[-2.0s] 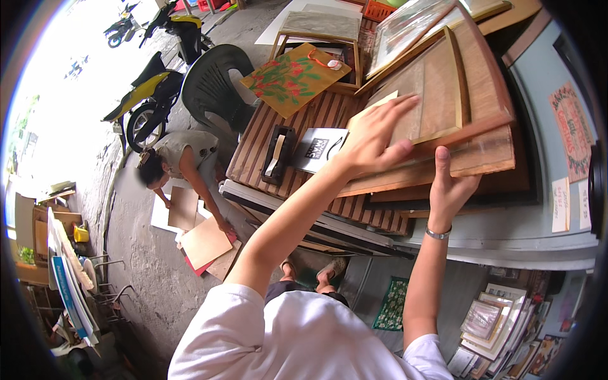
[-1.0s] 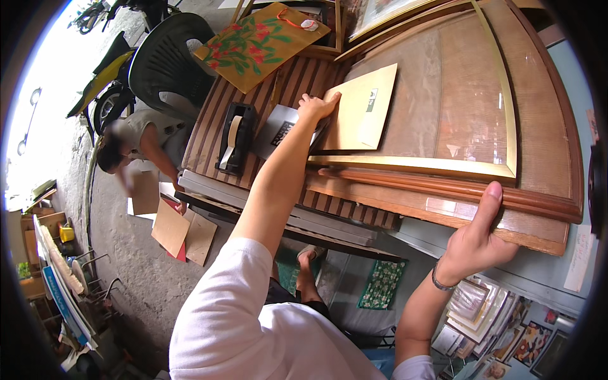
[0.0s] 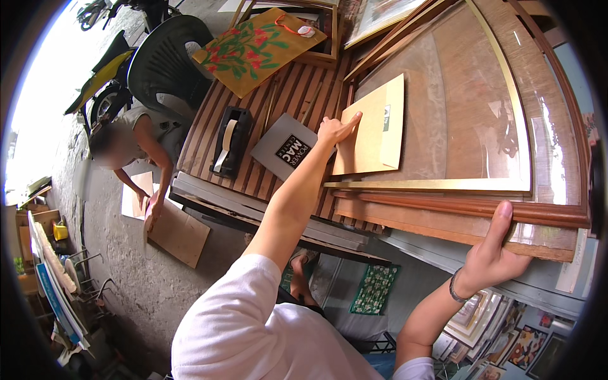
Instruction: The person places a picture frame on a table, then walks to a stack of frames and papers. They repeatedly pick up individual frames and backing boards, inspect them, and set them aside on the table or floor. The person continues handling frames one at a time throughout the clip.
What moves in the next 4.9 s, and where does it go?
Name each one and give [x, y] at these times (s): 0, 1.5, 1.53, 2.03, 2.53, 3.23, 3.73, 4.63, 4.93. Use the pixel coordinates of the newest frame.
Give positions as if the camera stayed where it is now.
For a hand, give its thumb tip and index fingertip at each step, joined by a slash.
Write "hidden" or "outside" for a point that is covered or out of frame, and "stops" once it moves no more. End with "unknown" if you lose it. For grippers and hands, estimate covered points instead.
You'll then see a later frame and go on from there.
stack of gold and brown picture frames with backing board: [461, 119] [462, 150] [462, 149] [458, 153] [458, 166] [462, 157] [433, 127] [444, 128] [444, 128]
manila envelope with maroon folder: [372, 128] [365, 138] [365, 139] [372, 145] [380, 155] [369, 141] [366, 131] [380, 149] [380, 149]
left hand: [362, 115]/[338, 131] [340, 103]/[337, 103] [341, 104]/[338, 103] [353, 109]/[332, 108] [364, 117]/[342, 116] [356, 136]/[335, 134] [351, 133]/[329, 129] [321, 199]/[321, 190] [226, 258]/[230, 254]
right hand: [507, 205]/[525, 201] [521, 229]/[531, 225] [521, 231]/[530, 228] [522, 240]/[527, 242] [517, 258]/[527, 261] [511, 225]/[524, 224] [470, 279]/[468, 288] [460, 342]/[473, 325] [287, 288]/[290, 280]

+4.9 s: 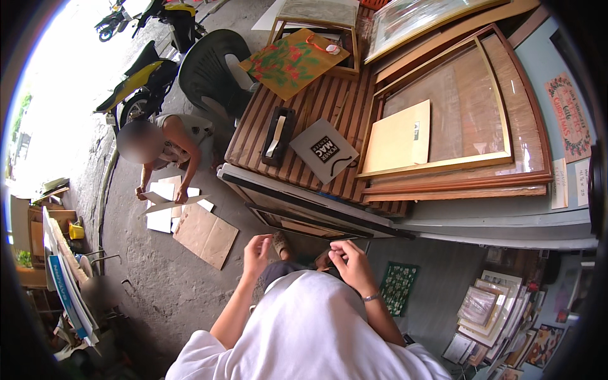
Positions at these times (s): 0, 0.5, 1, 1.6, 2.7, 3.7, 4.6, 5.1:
left hand: [269, 238]/[271, 235] [232, 279]/[235, 284] [262, 315]/[265, 316] [247, 316]/[250, 316] [141, 304]/[145, 299] [125, 312]/[128, 311] [173, 334]/[181, 334] [127, 303]/[132, 305]
right hand: [331, 251]/[334, 244] [291, 235]/[295, 225] [285, 267]/[282, 254] [326, 267]/[331, 268] [176, 293]/[185, 295] [165, 261]/[169, 260] [142, 239]/[146, 240] [128, 240]/[132, 239]

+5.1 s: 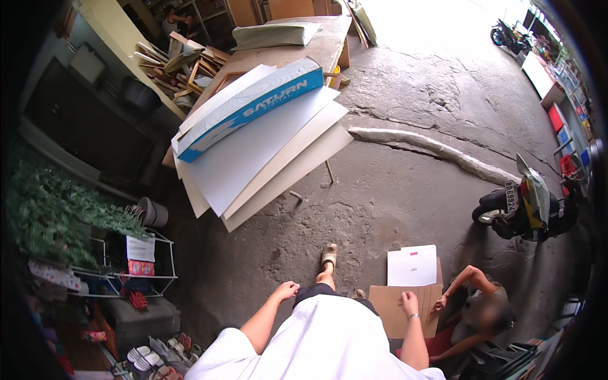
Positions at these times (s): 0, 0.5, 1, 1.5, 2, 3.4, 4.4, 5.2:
left hand: [300, 284]/[299, 286] [346, 229]/[345, 228] [349, 198]/[343, 200] [376, 178]/[371, 179] [453, 163]/[448, 164] [535, 240]/[534, 239] [544, 316]/[542, 316] unknown
right hand: [401, 293]/[400, 295] [369, 309]/[366, 313] [390, 276]/[386, 279] [425, 263]/[420, 267] [439, 245]/[432, 248] [552, 310]/[551, 314] outside unknown

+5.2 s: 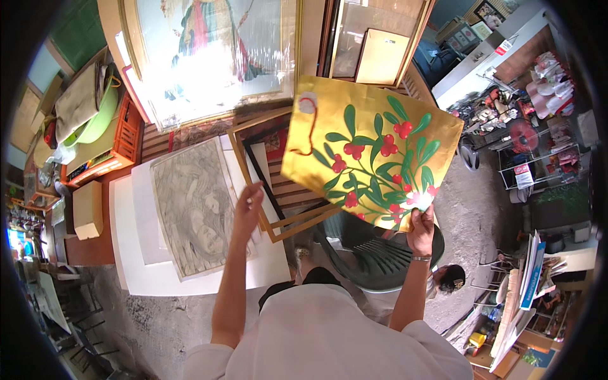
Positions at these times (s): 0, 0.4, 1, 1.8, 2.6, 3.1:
manila envelope with maroon folder: [382, 57] [382, 57] [377, 58] [385, 72] [463, 50] [431, 154]
gold gift bag with red and green floral print: [369, 152] [293, 125] [280, 111] [311, 116] [300, 114] [136, 212]
left hand: [260, 192]/[261, 184] [204, 143]/[196, 129] [240, 92]/[242, 82] [285, 124]/[290, 117] [262, 133]/[260, 131] [84, 226]/[92, 214]
right hand: [413, 212]/[414, 198] [358, 185]/[358, 169] [389, 49]/[391, 34] [403, 58]/[404, 53] [515, 100]/[516, 92] [462, 211]/[454, 195]

